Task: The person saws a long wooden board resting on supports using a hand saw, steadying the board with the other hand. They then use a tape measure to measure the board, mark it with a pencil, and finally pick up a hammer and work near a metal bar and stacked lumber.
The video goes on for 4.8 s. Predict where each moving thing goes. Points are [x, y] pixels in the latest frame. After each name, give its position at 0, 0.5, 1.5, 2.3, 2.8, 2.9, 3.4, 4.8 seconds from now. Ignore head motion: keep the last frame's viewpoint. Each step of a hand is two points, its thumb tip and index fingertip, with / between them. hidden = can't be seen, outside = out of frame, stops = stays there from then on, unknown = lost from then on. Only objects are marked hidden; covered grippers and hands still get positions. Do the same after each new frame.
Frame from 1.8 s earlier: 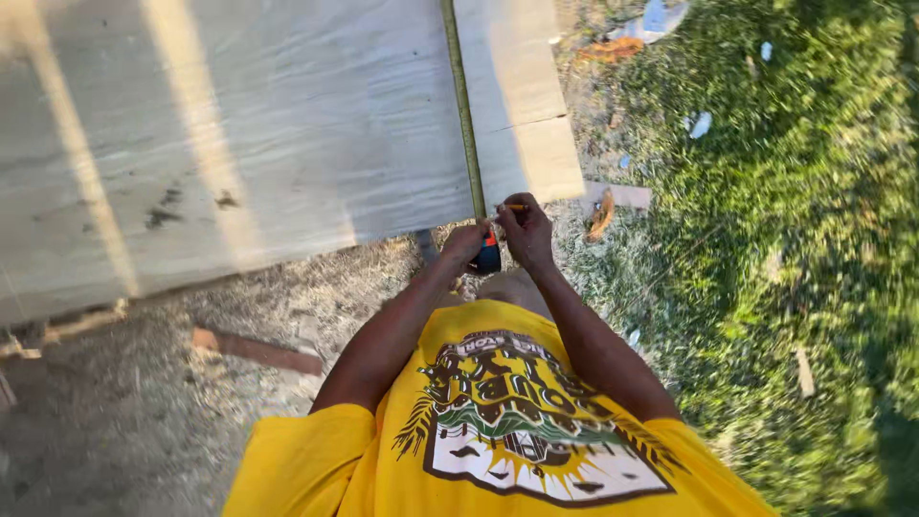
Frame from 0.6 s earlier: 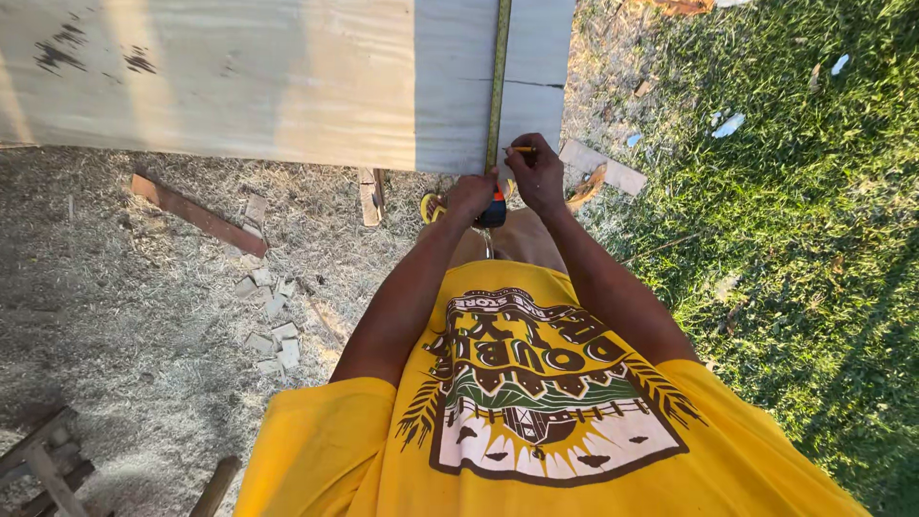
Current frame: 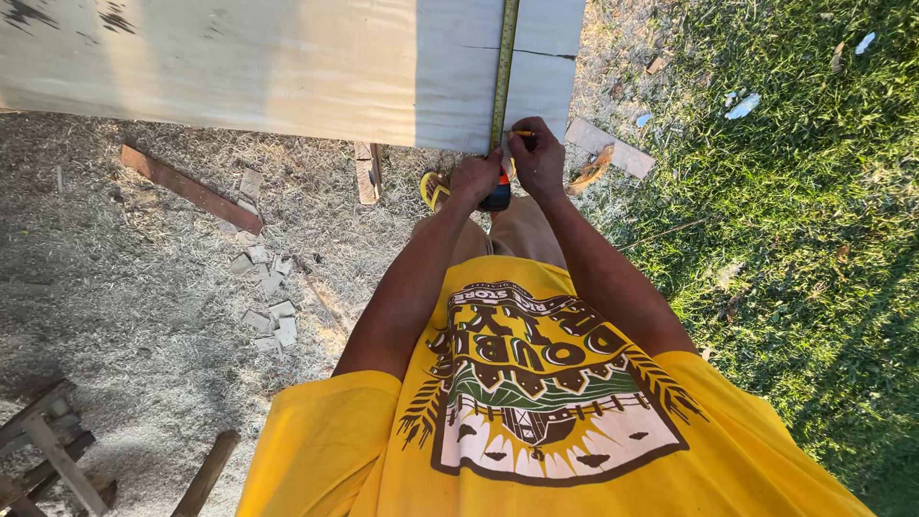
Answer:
orange pencil: [524, 134] [523, 133] [520, 133] [525, 134] [516, 152] [516, 153] [522, 142] [521, 133]
right hand: [512, 134]/[516, 130] [511, 133]/[516, 130] [508, 132]/[513, 128] [511, 132]/[516, 131] [506, 153]/[508, 150] [505, 155]/[508, 150] [511, 140]/[515, 137] [508, 129]/[514, 129]

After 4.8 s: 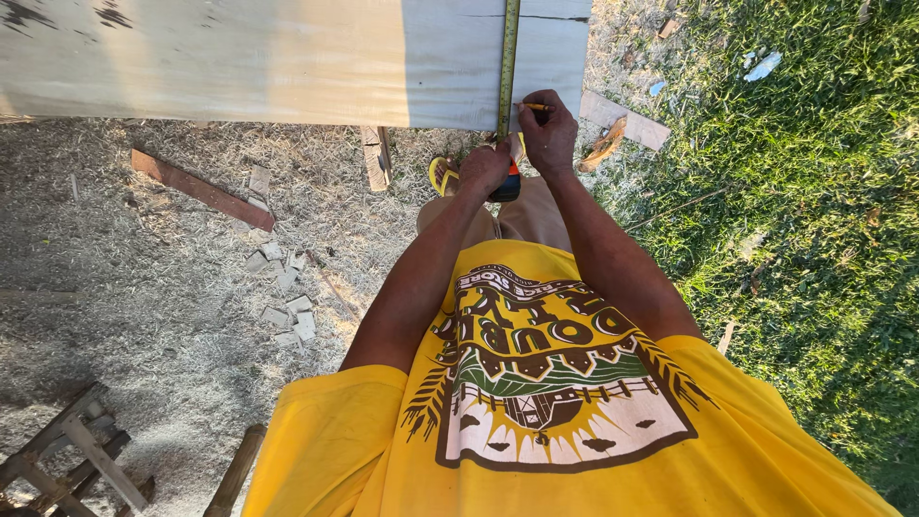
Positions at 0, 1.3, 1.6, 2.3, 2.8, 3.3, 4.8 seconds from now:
black and orange tape measure: [507, 182] [505, 180] [503, 156] [382, 209] [234, 253] [98, 127] [348, 129]
orange pencil: [534, 106] [576, 84] hidden hidden hidden hidden hidden
left hand: [507, 139]/[496, 161] [504, 133]/[495, 157] [488, 113]/[488, 134] [338, 181]/[374, 184] [196, 245]/[241, 237] [89, 114]/[83, 106] [370, 108]/[368, 127]
right hand: [521, 104]/[527, 103] [565, 79]/[572, 76] [526, 94]/[515, 81] [346, 206]/[350, 198] [240, 282]/[211, 257] [122, 145]/[78, 99] [379, 64]/[385, 63]

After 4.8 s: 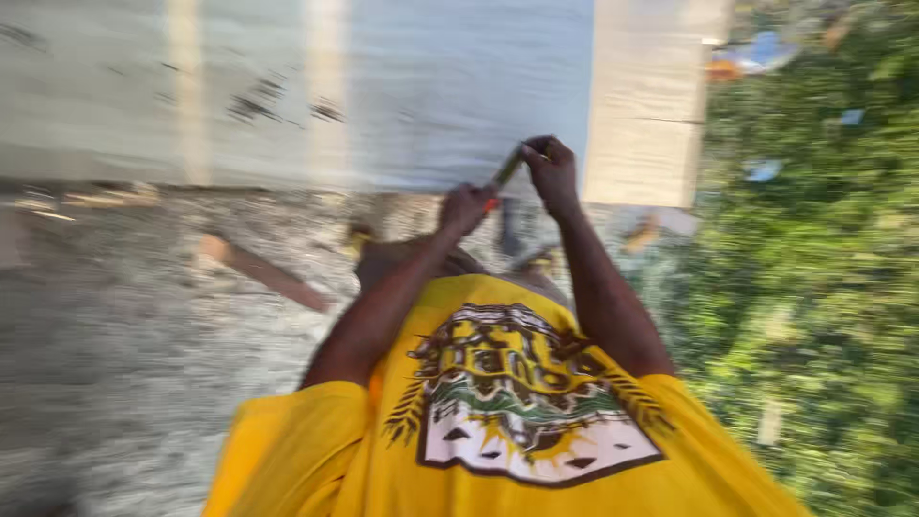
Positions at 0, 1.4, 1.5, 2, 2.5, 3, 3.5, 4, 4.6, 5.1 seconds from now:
black and orange tape measure: [480, 204] [584, 218] [590, 218] [597, 219] [596, 215] [588, 213] [601, 213] [594, 210] [597, 209] [605, 208]
orange pencil: hidden [662, 111] [659, 113] [634, 100] [636, 100] [652, 104] [640, 121] stops
left hand: [502, 186]/[487, 205] [597, 195]/[576, 210] [602, 193]/[581, 208] [608, 193]/[590, 209] [596, 188]/[578, 209] [598, 185]/[579, 210] [603, 186]/[580, 210] [598, 185]/[578, 208] [599, 180]/[577, 205] [616, 180]/[594, 206]
right hand: [524, 151]/[526, 151] [648, 122]/[646, 117] [648, 123]/[645, 118] [628, 113]/[634, 109] [627, 108]/[628, 110] [643, 113]/[647, 105] [633, 124]/[629, 116] stops

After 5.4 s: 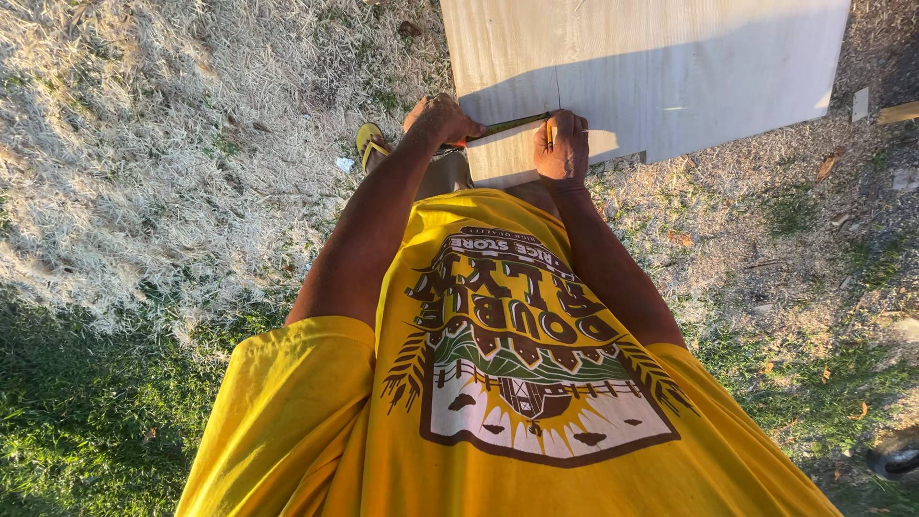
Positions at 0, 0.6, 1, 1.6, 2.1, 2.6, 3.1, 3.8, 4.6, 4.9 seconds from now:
black and orange tape measure: [449, 135] [449, 136] [448, 137] [450, 137] [449, 138] [446, 142] [447, 144] [447, 143] [414, 125] [310, 105]
orange pencil: [549, 132] [549, 134] [550, 137] [550, 136] [547, 138] [544, 142] [542, 145] [541, 143] [520, 125] [415, 83]
left hand: [486, 132]/[453, 130] [482, 138]/[459, 133] [482, 134]/[447, 131] [484, 134]/[450, 129] [484, 134]/[458, 140] [484, 139]/[453, 139] [482, 141]/[448, 135] [482, 141]/[445, 135] [453, 121]/[423, 131] [355, 91]/[327, 107]
right hand: [545, 126]/[552, 123] [544, 126]/[551, 123] [545, 127]/[552, 125] [545, 128]/[552, 125] [545, 129]/[549, 125] [543, 134]/[548, 132] [543, 135]/[547, 131] [540, 135]/[547, 126] [514, 117]/[520, 108] [415, 78]/[413, 54]

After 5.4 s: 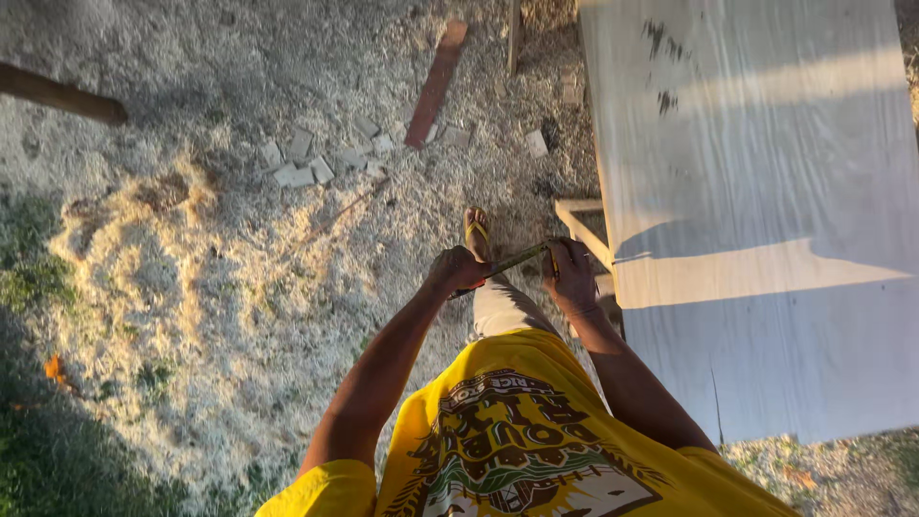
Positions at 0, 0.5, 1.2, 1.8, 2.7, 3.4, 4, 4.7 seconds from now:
black and orange tape measure: [465, 274] [429, 89] outside outside outside outside outside outside
orange pencil: [553, 263] [522, 48] outside outside outside outside outside outside
left hand: [496, 266]/[469, 273] [467, 83]/[442, 110] outside outside outside outside outside outside
right hand: [547, 256]/[550, 241] [518, 43]/[518, 25] outside outside outside outside outside outside

